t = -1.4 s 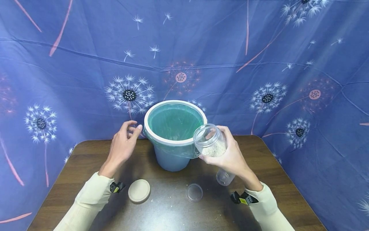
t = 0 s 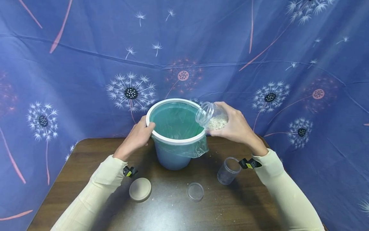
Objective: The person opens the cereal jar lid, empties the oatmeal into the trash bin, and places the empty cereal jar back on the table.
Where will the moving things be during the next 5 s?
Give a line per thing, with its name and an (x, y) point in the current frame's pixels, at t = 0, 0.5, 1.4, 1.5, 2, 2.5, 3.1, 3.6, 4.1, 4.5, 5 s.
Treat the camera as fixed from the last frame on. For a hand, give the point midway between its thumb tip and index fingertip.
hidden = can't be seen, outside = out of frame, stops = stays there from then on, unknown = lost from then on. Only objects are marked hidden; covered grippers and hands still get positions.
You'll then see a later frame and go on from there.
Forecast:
clear plastic oatmeal jar: (212, 117) (210, 114) (206, 113) (206, 113) (203, 113) (201, 114) (201, 114) (200, 114) stops
right hand: (214, 118) (212, 115) (209, 114) (208, 114) (205, 114) (203, 114) (202, 115) (201, 115) stops

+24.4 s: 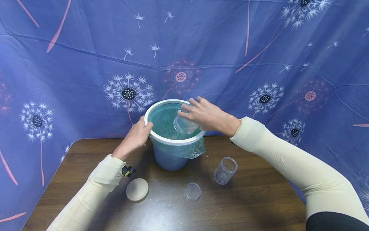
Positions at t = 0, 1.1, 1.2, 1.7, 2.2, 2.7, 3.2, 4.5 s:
right hand: (190, 118) (191, 115) (191, 114) (190, 112) (189, 112) (187, 112) (184, 113) (181, 117)

